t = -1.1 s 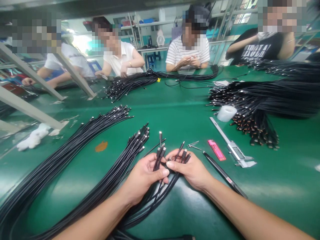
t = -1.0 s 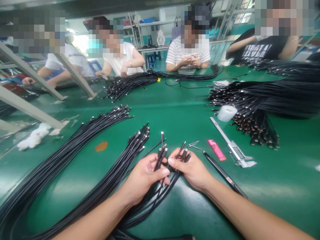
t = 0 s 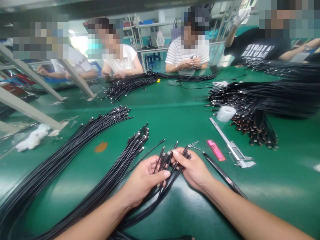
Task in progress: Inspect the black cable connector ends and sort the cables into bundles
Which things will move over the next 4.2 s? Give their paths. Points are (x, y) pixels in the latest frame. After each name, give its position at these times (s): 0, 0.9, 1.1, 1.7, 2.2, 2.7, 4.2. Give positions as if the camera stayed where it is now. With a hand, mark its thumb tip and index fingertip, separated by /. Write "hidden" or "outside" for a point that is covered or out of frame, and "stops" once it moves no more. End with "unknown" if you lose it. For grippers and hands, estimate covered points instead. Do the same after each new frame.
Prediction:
bunch of black cables: (166, 178) (164, 179) (163, 180) (165, 179) (165, 180) (164, 181) (163, 184)
left hand: (173, 172)/(168, 168) (167, 164)/(163, 163) (168, 166)/(163, 162) (166, 162)/(162, 163) (167, 164)/(164, 163) (167, 163)/(164, 163) (168, 164)/(164, 167)
right hand: (174, 151)/(173, 159) (172, 155)/(171, 159) (172, 155)/(171, 159) (174, 156)/(171, 159) (171, 160)/(171, 154) (171, 157)/(172, 157) (168, 163)/(170, 161)

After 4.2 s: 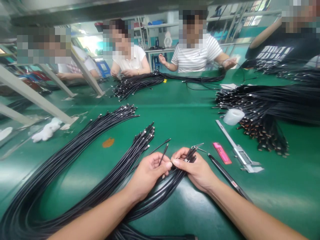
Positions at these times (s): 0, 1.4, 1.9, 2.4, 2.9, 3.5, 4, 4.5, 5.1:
bunch of black cables: (169, 181) outside hidden hidden hidden hidden hidden hidden hidden
bunch of black cables: hidden hidden hidden hidden (128, 158) (123, 159) (155, 166) (164, 164) (157, 154)
left hand: (174, 162)/(170, 165) outside unknown
right hand: (174, 161)/(175, 159) (173, 162)/(171, 173) (165, 178)/(161, 177) (166, 181)/(161, 180) outside/(150, 238) (157, 212)/(152, 200) (170, 175)/(163, 166) (188, 153)/(183, 144) (186, 145)/(180, 145)

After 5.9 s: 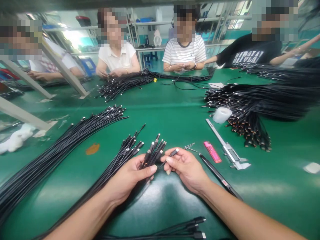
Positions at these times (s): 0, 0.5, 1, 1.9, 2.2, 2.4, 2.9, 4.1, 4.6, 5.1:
bunch of black cables: (151, 160) (151, 159) (153, 162) (156, 164) (157, 164) (156, 164) (157, 164) (158, 166) (156, 168) (154, 172)
left hand: (160, 168)/(158, 166) (159, 165)/(156, 167) (163, 175)/(159, 170) (163, 172)/(161, 171) (164, 172)/(163, 170) (163, 171)/(162, 167) (163, 174)/(160, 171) (163, 170)/(165, 171) (159, 165)/(158, 169) (162, 171)/(158, 169)
right hand: (166, 159)/(166, 155) (165, 163)/(168, 162) (160, 169)/(162, 163) (163, 163)/(165, 166) (165, 160)/(162, 162) (165, 160)/(163, 163) (165, 160)/(166, 167) (165, 158)/(166, 161) stops

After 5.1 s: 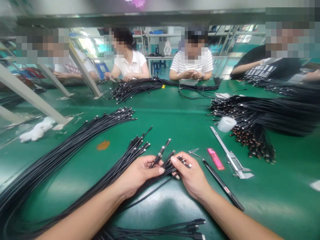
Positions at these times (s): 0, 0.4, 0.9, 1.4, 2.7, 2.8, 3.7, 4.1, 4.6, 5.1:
bunch of black cables: (160, 170) (157, 171) (159, 172) (163, 171) (159, 174) (159, 174) (157, 177) (155, 178) (153, 183) (149, 186)
left hand: (168, 170)/(163, 168) (163, 160)/(159, 161) (168, 172)/(161, 167) (169, 173)/(167, 172) (162, 162)/(158, 167) (163, 163)/(159, 166) (165, 170)/(159, 169) (163, 165)/(159, 163) (159, 180)/(157, 168) (153, 178)/(153, 163)
right hand: (172, 158)/(172, 163) (172, 160)/(172, 163) (166, 169)/(167, 162) (169, 162)/(169, 163) (173, 157)/(170, 161) (172, 158)/(171, 164) (169, 164)/(168, 162) (169, 165)/(167, 160) (169, 168)/(168, 167) (169, 170)/(169, 169)

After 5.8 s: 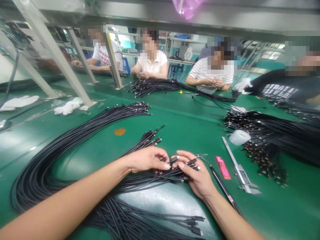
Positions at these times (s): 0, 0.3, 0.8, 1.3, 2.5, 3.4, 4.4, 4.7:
bunch of black cables: hidden hidden hidden hidden (138, 151) (142, 155) (158, 165) (158, 162)
left hand: (172, 171)/(168, 167) (173, 168)/(166, 168) (166, 168)/(169, 165) (167, 168)/(164, 162) (145, 165)/(148, 149) (147, 170)/(147, 165) (165, 177)/(160, 173) (165, 176)/(162, 171)
right hand: (181, 164)/(178, 153) (180, 163)/(178, 153) (181, 165)/(179, 158) (181, 166)/(178, 159) (164, 225)/(149, 201) unknown

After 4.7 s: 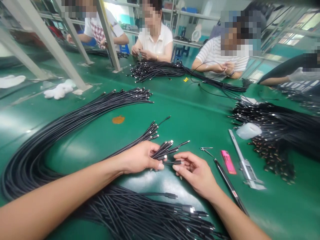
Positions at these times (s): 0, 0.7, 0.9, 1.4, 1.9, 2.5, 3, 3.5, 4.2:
left hand: (167, 170)/(164, 164) (164, 165)/(161, 161) (163, 163)/(159, 159) (165, 169)/(161, 162) (166, 167)/(163, 160) (170, 166)/(164, 162) (170, 168)/(168, 163) (170, 173)/(166, 162) (171, 172)/(165, 161)
right hand: (174, 167)/(174, 158) (173, 173)/(174, 175) (173, 170)/(176, 176) (176, 164)/(177, 153) (175, 165)/(174, 158) (172, 170)/(173, 166) (171, 173)/(172, 167) stops

